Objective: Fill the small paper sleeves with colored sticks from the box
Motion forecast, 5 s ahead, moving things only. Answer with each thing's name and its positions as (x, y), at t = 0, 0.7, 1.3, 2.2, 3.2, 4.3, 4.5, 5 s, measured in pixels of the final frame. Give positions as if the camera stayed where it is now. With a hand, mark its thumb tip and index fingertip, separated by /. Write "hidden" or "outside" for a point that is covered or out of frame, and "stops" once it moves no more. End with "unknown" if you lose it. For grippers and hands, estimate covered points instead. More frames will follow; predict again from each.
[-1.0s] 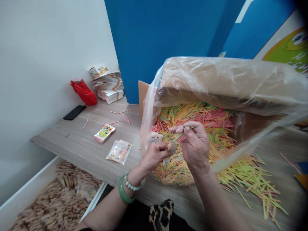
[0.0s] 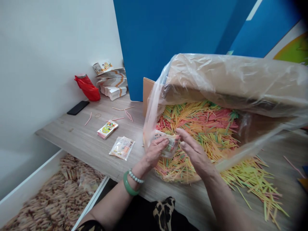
small printed sleeve: (169, 146) (136, 153) (128, 146) (124, 147) stops
small printed sleeve: (158, 135) (158, 135) (156, 144) (169, 139) (176, 147) (186, 146) (175, 140) (175, 144)
bunch of colored sticks: hidden hidden hidden hidden hidden (190, 142) (184, 139) (185, 142)
left hand: (172, 141)/(176, 142) (140, 141)/(142, 146) (128, 137)/(125, 132) (170, 140)/(169, 138) (178, 148)/(174, 151) (188, 143)/(189, 142) (180, 138)/(177, 135) (178, 141)/(177, 141)
right hand: (178, 141)/(174, 132) (162, 149)/(161, 151) (166, 141)/(162, 143) (175, 138)/(175, 141) (212, 148)/(210, 146) (175, 145)/(173, 143) (184, 142)/(183, 142) (184, 141)/(183, 143)

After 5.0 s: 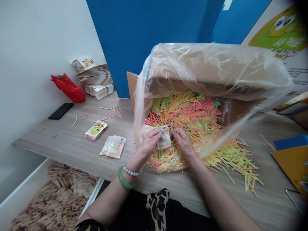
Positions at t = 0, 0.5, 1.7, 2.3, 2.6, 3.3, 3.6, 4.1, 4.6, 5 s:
small printed sleeve: (164, 137) (163, 138) (164, 146) (163, 149) (159, 144) (151, 148) (118, 145) (116, 152) stops
small printed sleeve: (149, 132) (149, 132) (149, 132) (149, 132) (149, 132) (149, 132) (149, 132) (155, 142) (159, 143) (163, 148)
bunch of colored sticks: (174, 133) (178, 128) (184, 128) (170, 134) (164, 134) hidden hidden hidden hidden hidden
left hand: (166, 133)/(166, 134) (168, 137)/(167, 136) (168, 140)/(160, 147) (172, 143)/(167, 146) (165, 135)/(166, 140) (158, 142)/(157, 146) (121, 140)/(124, 141) (140, 146)/(144, 147) (161, 140)/(158, 143) (166, 143)/(159, 147)
right hand: (173, 132)/(172, 135) (179, 126)/(179, 128) (186, 116)/(187, 119) (170, 128)/(168, 132) (164, 133)/(161, 131) (154, 145)/(153, 148) (168, 143)/(167, 146) (165, 141)/(160, 143) (179, 140)/(175, 140) (180, 135)/(182, 134)

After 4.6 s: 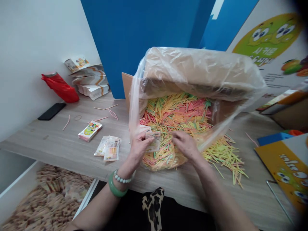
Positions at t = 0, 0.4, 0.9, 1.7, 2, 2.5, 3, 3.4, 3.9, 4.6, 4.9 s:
small printed sleeve: (153, 141) (157, 145) (156, 144) (158, 146) (153, 144) (151, 140) (165, 139) (164, 139) (153, 135) (158, 135) (156, 134)
bunch of colored sticks: hidden hidden hidden hidden (169, 122) (173, 119) (170, 124) (167, 127) (164, 132) hidden hidden
left hand: (156, 138)/(152, 142) (160, 141)/(154, 145) (159, 141)/(153, 145) (161, 144)/(154, 148) (158, 142)/(150, 146) (154, 137)/(152, 139) (165, 136)/(167, 137) (163, 135)/(167, 137) (155, 132)/(153, 132) (161, 133)/(157, 135) (157, 132)/(153, 134)
right hand: (173, 139)/(169, 139) (174, 134)/(176, 133) (172, 128)/(168, 124) (166, 128)/(164, 123) (171, 125)/(168, 121) (170, 124)/(170, 126) unknown

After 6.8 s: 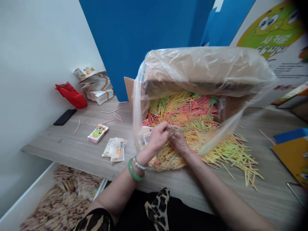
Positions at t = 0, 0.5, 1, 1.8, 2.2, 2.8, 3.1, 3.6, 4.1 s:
small printed sleeve: (172, 131) (158, 141) (162, 145) (159, 145) (160, 143) (162, 145) (160, 147) (162, 141) (160, 139)
bunch of colored sticks: (173, 132) (174, 129) (176, 129) (172, 127) (168, 128) (168, 130) (165, 133) (161, 133) (160, 130)
left hand: (172, 131)/(172, 132) (162, 135)/(160, 138) (163, 140)/(162, 144) (162, 142)/(158, 149) (165, 142)/(157, 149) (167, 142)/(160, 149) (166, 142)/(162, 147) (172, 137)/(167, 140) (168, 135)/(166, 135)
right hand: (164, 131)/(163, 127) (171, 129)/(170, 131) (175, 122)/(176, 125) (171, 119)/(173, 122) (168, 122)/(169, 126) (167, 124)/(168, 127) (163, 127)/(165, 130) (161, 129)/(158, 130) (166, 128)/(165, 130)

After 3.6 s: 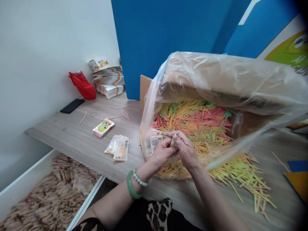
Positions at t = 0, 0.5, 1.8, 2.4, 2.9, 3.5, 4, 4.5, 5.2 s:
small printed sleeve: (172, 148) (172, 146) (143, 146) (126, 147) (129, 158) (125, 149) (124, 144) (126, 147) (126, 147)
small printed sleeve: (156, 142) (156, 142) (156, 142) (156, 142) (156, 142) (156, 142) (154, 146) (164, 146) (171, 147)
pile of filled sleeves: (112, 145) (112, 145) (112, 145) (112, 145) (119, 145) (116, 145) stops
left hand: (185, 146)/(177, 148) (181, 143)/(177, 142) (148, 141)/(145, 149) (128, 139)/(129, 140) (125, 152)/(126, 151) (117, 153)/(117, 155) (125, 152)/(125, 150) (156, 148)/(159, 149) (170, 149)/(170, 148)
right hand: (174, 135)/(169, 135) (179, 135)/(177, 137) (168, 153)/(167, 152) (177, 157)/(172, 157) (137, 165)/(135, 154) (131, 157)/(129, 158) (154, 152)/(156, 150) (168, 145)/(162, 146) (188, 155)/(188, 159)

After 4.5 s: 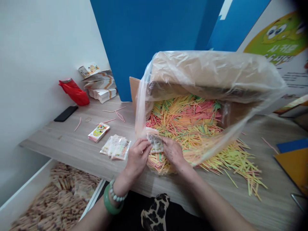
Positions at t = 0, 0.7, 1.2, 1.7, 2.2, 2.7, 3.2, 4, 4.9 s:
small printed sleeve: (156, 143) (159, 143) (172, 166) (171, 162) (161, 149) (155, 143) (157, 141) (175, 141) hidden
bunch of colored sticks: hidden hidden hidden hidden hidden (179, 124) (175, 128) (174, 131) (179, 127)
left hand: (150, 146)/(153, 146) (163, 145)/(163, 144) (169, 170)/(170, 173) (171, 161)/(173, 163) (162, 150)/(164, 147) (159, 143)/(159, 140) (161, 141)/(161, 137) (177, 143)/(177, 142) unknown
right hand: (162, 142)/(157, 144) (182, 149)/(183, 153) (174, 144)/(174, 140) (170, 143)/(170, 141) (177, 133)/(177, 135) (173, 125)/(174, 126) (172, 127)/(172, 128) (164, 132)/(163, 133) (176, 126)/(177, 124)

